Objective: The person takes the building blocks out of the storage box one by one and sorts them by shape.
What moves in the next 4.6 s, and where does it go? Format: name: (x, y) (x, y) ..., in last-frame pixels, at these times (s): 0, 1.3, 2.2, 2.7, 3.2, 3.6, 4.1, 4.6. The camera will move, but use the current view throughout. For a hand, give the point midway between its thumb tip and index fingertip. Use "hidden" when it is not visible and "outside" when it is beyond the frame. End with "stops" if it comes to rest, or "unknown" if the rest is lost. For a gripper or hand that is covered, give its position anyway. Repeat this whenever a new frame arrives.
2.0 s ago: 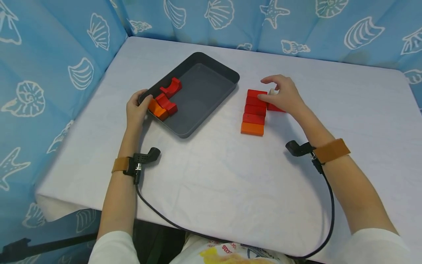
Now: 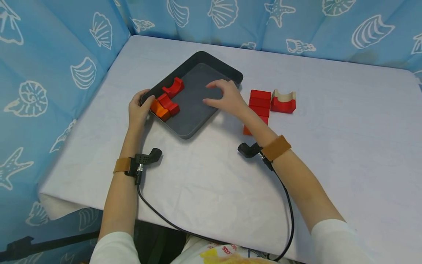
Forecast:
right hand: (209, 95) (181, 105) (175, 108) (176, 109) (178, 109) (180, 109) (183, 108) (187, 107)

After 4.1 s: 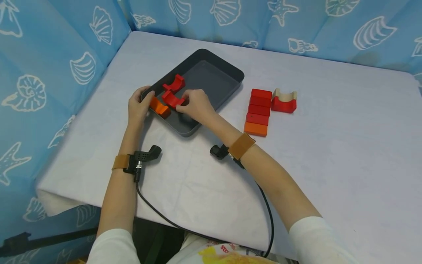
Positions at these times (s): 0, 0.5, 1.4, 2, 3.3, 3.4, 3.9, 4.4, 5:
red arch block: (173, 100) (176, 101) (188, 101) (200, 101) (231, 100) (234, 101) (247, 102) (273, 107) (282, 109)
right hand: (184, 105) (188, 104) (200, 104) (212, 103) (241, 101) (244, 102) (258, 102) (278, 106) (288, 109)

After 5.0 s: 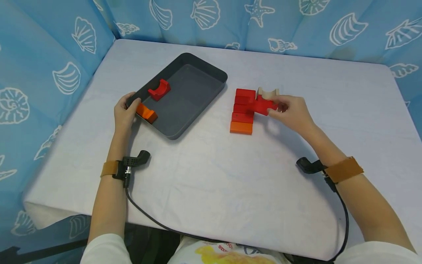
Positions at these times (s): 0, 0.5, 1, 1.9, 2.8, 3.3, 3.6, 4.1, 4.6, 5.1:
right hand: (269, 106) (277, 109) (278, 111) (277, 113) (276, 111) (276, 111) (277, 111) (276, 109) (273, 103) (266, 100)

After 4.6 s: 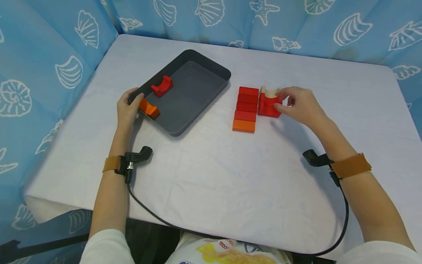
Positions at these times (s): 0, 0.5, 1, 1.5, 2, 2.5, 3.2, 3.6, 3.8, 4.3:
right hand: (276, 102) (269, 99) (259, 95) (244, 93) (222, 93) (211, 90) (188, 87) (184, 88) (180, 87) (172, 85)

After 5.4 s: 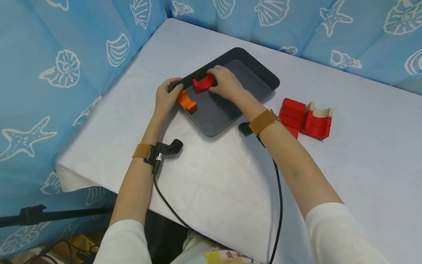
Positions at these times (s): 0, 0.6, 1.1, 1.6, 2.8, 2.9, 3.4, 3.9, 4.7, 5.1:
red arch block: (204, 84) (208, 87) (213, 91) (219, 92) (233, 94) (233, 94) (238, 91) (247, 92) (279, 89) (290, 93)
right hand: (212, 83) (218, 88) (223, 92) (229, 93) (243, 96) (243, 95) (249, 94) (257, 94) (289, 91) (301, 96)

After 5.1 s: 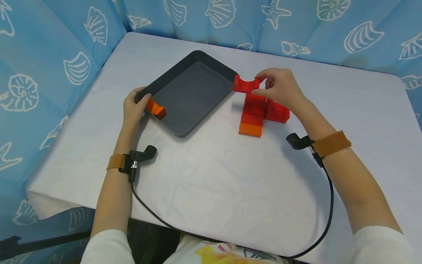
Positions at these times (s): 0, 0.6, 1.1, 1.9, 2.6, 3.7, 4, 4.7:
red arch block: (246, 85) (263, 100) (277, 115) (278, 124) stops
right hand: (255, 86) (272, 101) (283, 115) (286, 124) (284, 126) (281, 116) (275, 111) (261, 106)

